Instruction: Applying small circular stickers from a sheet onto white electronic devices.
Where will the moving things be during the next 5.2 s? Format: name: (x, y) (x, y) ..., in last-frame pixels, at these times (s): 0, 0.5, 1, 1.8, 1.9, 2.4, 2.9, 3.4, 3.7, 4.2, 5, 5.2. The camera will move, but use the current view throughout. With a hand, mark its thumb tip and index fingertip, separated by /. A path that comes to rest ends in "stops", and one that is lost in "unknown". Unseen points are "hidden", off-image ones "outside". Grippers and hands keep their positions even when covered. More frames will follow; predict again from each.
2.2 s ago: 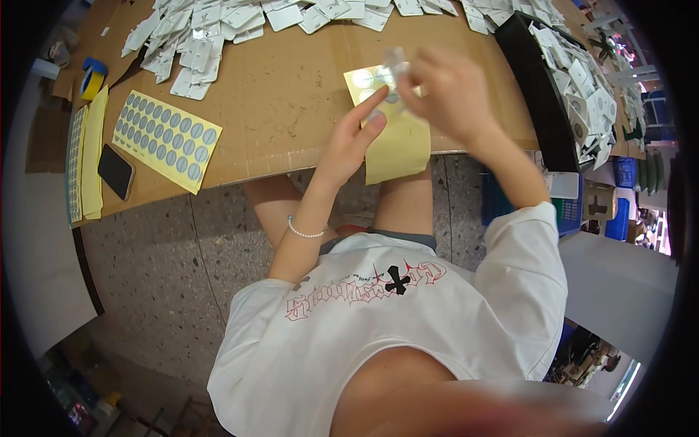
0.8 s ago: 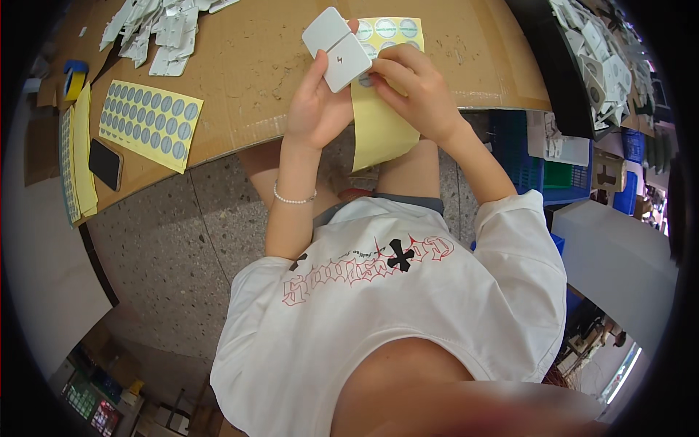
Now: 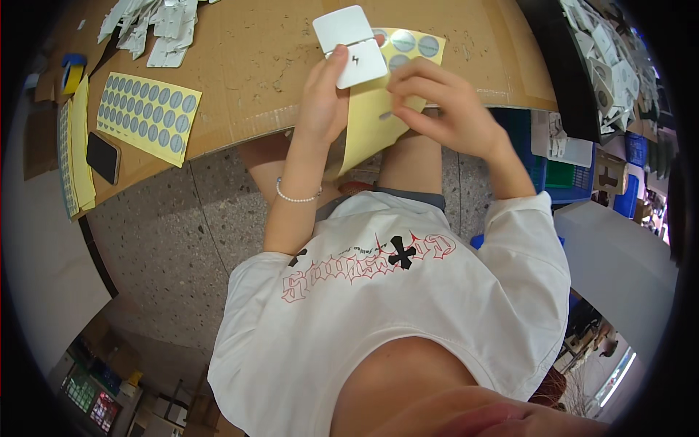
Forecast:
yellow sticker sheet: (377, 107) (400, 114) (394, 118) (388, 116) (395, 116) (459, 102) (487, 99) (475, 92) (479, 85) (437, 71) (398, 74) (390, 76)
white two-panel device shell: (351, 46) (381, 66) (378, 67) (373, 65) (378, 61) (601, 35) hidden hidden hidden hidden hidden hidden
white two-panel device shell: hidden hidden hidden hidden hidden hidden hidden hidden outside outside (348, 7) (342, 8)
round silver sticker: (386, 115) (390, 50) (381, 49) (374, 44) (379, 40) (615, 35) hidden hidden hidden hidden hidden hidden
round silver sticker: (398, 63) (415, 92) (411, 92) (410, 90) (417, 89) (467, 84) (493, 83) (485, 74) (483, 54) (438, 37) (400, 40) (392, 39)
round silver sticker: hidden (433, 101) (428, 101) (429, 97) (437, 97) (491, 93) (513, 95) (506, 85) (507, 62) (468, 41) (430, 36) (420, 34)
round silver sticker: hidden hidden hidden hidden hidden (441, 75) (470, 71) (459, 59) (454, 48) (407, 36) (372, 46) (368, 45)
left hand: (341, 44)/(370, 35) (374, 68)/(393, 75) (374, 68)/(393, 77) (368, 66)/(389, 75) (370, 64)/(392, 75) (442, 80)/(452, 53) (462, 81)/(473, 50) (453, 77)/(470, 56) (450, 68)/(461, 38) (397, 63)/(407, 22) (335, 30)/(366, 17) (332, 32)/(363, 19)
right hand: (408, 100)/(408, 88) (396, 31)/(402, 28) (386, 32)/(393, 29) (377, 27)/(378, 17) (378, 37)/(381, 30) unknown

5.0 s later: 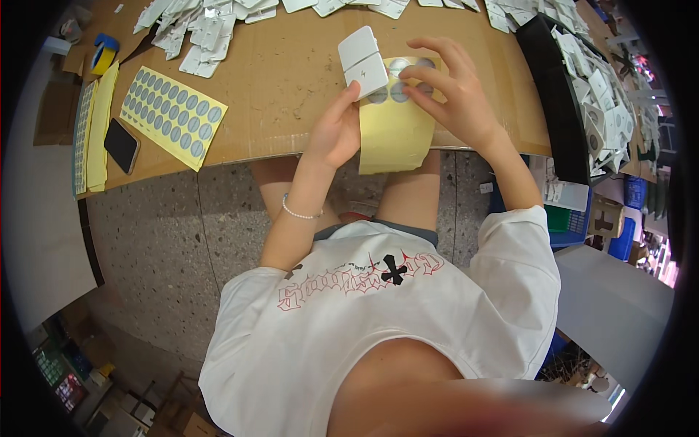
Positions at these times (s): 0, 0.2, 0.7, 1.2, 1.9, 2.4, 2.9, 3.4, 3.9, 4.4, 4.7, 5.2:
yellow sticker sheet: (395, 120) (389, 121) (386, 129) (382, 128) (392, 142) (389, 144) (388, 143) (397, 145) (408, 132) (441, 130) (442, 130) (422, 130)
white two-panel device shell: (363, 61) (358, 61) (359, 70) (359, 70) (388, 95) (387, 98) (387, 99) (387, 97) (469, 120) (624, 138) (631, 122) hidden
round silver sticker: (400, 93) (394, 92) (392, 100) (391, 101) (385, 82) (382, 85) (380, 86) (387, 78) (478, 108) (634, 138) hidden hidden
round silver sticker: (424, 90) (416, 88) hidden hidden (417, 133) (414, 134) (413, 135) (426, 136) (446, 131) (466, 126) (466, 126) (452, 114)
round silver sticker: (378, 95) (375, 95) (375, 104) (374, 102) hidden hidden hidden hidden (400, 119) (424, 118) (425, 117) (405, 98)
left hand: (351, 81)/(376, 70) (348, 81)/(374, 72) (349, 90)/(375, 81) (347, 88)/(372, 79) (379, 114)/(390, 118) (379, 117)/(389, 122) (380, 119)/(387, 124) (373, 116)/(388, 120) (393, 112)/(411, 108) (418, 129)/(431, 108) (420, 127)/(434, 110) (397, 113)/(407, 91)
right hand: (416, 87)/(413, 75) (408, 88)/(403, 80) (406, 95)/(401, 87) (408, 98)/(403, 92) (391, 68)/(398, 66) (386, 70)/(394, 69) (387, 79)/(390, 73) (381, 80)/(368, 59) (487, 94)/(475, 83) (641, 136)/(638, 128) (648, 113)/(645, 108) (551, 17)/(553, 4)

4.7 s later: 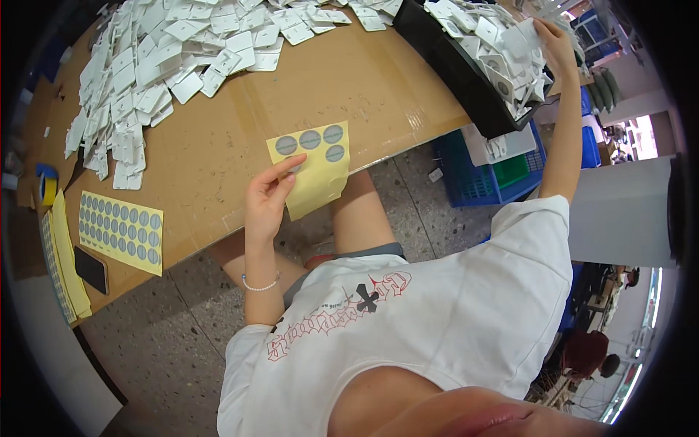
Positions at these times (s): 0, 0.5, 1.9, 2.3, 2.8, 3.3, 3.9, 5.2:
yellow sticker sheet: (313, 169) (294, 179) (268, 193) (261, 197) (264, 198) (266, 198) (272, 198) (274, 203)
white two-panel device shell: hidden hidden (233, 173) (233, 170) (236, 172) (239, 171) (243, 170) (256, 173)
round silver sticker: (334, 154) (313, 153) (276, 164) (273, 171) (275, 172) (278, 172) (278, 158) (242, 167)
round silver sticker: (294, 166) (269, 161) hidden hidden hidden hidden hidden hidden
left hand: (293, 177)/(300, 156) (268, 177)/(270, 153) (229, 181)/(245, 157) (226, 177)/(248, 155) (228, 177)/(251, 157) (232, 177)/(254, 157) (243, 177)/(258, 161) (258, 182)/(270, 175)
right hand: (537, 23)/(532, 20) outside (286, 160)/(276, 149) (282, 162)/(271, 161) (285, 163)/(274, 162) (288, 163)/(278, 162) (281, 159)/(282, 152) (239, 159)/(244, 152)

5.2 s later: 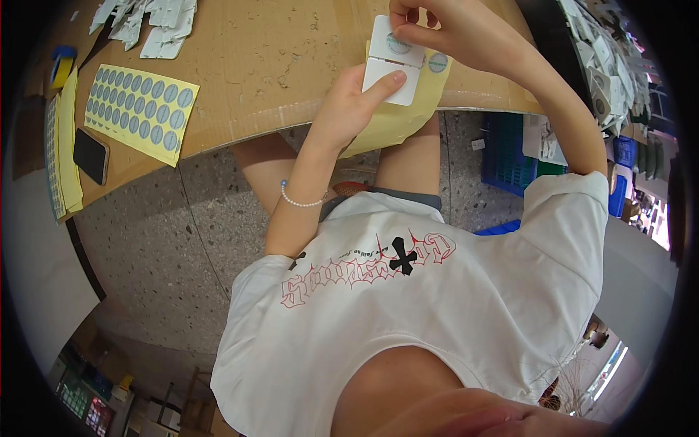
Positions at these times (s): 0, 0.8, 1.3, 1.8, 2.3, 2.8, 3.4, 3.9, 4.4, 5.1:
yellow sticker sheet: (404, 109) (434, 112) (426, 124) (417, 121) (414, 123) (418, 118) (410, 122) (411, 117) (410, 116) (426, 120)
white two-panel device shell: (393, 61) (402, 50) (398, 54) (401, 58) (393, 40) (402, 57) (399, 59) (399, 58) (397, 58) (408, 58)
round silver sticker: (399, 42) (403, 28) (404, 32) (408, 39) (413, 117) (425, 33) (408, 41) (407, 41) (405, 39) (411, 38)
left hand: (399, 73)/(407, 73) (416, 65)/(428, 51) (415, 69)/(426, 58) (414, 67)/(424, 64) (409, 56)/(422, 55) (415, 68)/(422, 64) (409, 69)/(417, 71) (410, 68)/(416, 70) (407, 66)/(412, 72) (416, 69)/(426, 67)
right hand: (404, 28)/(410, 25) (450, 5)/outside (439, 39)/(435, 12) (423, 45)/(432, 35) (428, 108)/(435, 112) (434, 24)/(433, 28) (419, 32)/(420, 36) (418, 33)/(418, 33) (419, 31)/(420, 29) (412, 30)/(408, 31)

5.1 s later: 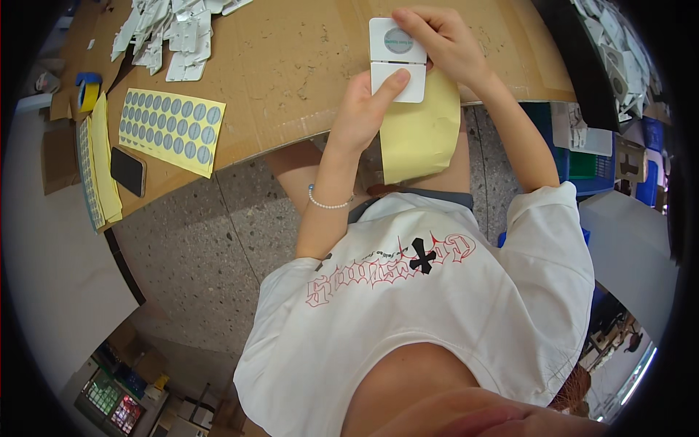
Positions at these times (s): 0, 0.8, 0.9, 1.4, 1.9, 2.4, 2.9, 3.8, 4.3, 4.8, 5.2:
yellow sticker sheet: (423, 118) (444, 82) (462, 76) (451, 58) (416, 65) (408, 94) (408, 77) (427, 90) (428, 89) (434, 87) (429, 90)
white two-panel device shell: (398, 61) (589, 42) (636, 60) hidden hidden hidden hidden hidden hidden hidden hidden
white two-panel device shell: hidden hidden hidden hidden hidden (334, 28) (340, 38) (365, 42) (377, 46) stops
round silver sticker: (398, 42) (597, 33) hidden hidden hidden hidden hidden hidden hidden hidden hidden
round silver sticker: hidden (411, 73) (431, 63) (414, 17) (406, 21) (398, 25) (390, 30) (414, 42) (417, 50) (420, 57) (417, 58)
left hand: (405, 71)/(419, 67) (436, 92)/(446, 49) (443, 85)/(450, 41) (433, 38)/(435, 14) (395, 25)/(402, 10) (342, 29)/(366, 13) (338, 35)/(367, 9) (360, 40)/(382, 15) (377, 45)/(395, 22) (364, 38)/(394, 27) (365, 39)/(395, 29)

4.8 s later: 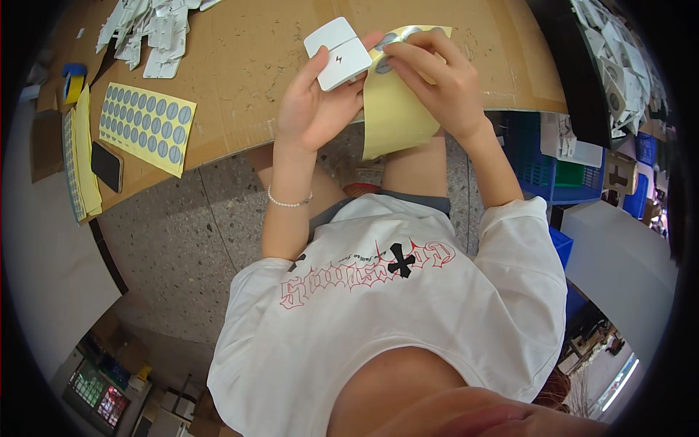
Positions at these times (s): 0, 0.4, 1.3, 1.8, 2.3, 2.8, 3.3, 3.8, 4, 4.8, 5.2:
yellow sticker sheet: (398, 101) (391, 103) (388, 121) (387, 148) (385, 152) (385, 153) (380, 159) stops
white two-panel device shell: (337, 52) (337, 54) (343, 77) (357, 99) (359, 99) (358, 98) (357, 93) (353, 98) stops
round silver sticker: (383, 66) (380, 66) (396, 66) (358, 86) (353, 85) (350, 86) (357, 92) (343, 94) (342, 92) (344, 88) (347, 86)
left hand: (319, 44)/(358, 31) (321, 46)/(359, 33) (347, 78)/(382, 67) (360, 107)/(389, 98) (361, 109)/(392, 102) (360, 109)/(390, 103) (350, 101)/(380, 93) (353, 106)/(383, 97) (355, 108)/(384, 102) (358, 107)/(387, 105) (358, 107)/(384, 99)
right hand: (401, 62)/(392, 48) (398, 65)/(390, 57) (423, 69)/(422, 55) (367, 65)/(356, 43) (366, 64)/(354, 40) (363, 63)/(356, 42) (358, 73)/(368, 50) (354, 71)/(361, 53) (352, 71)/(359, 53) (357, 69)/(355, 51) (362, 76)/(356, 60)

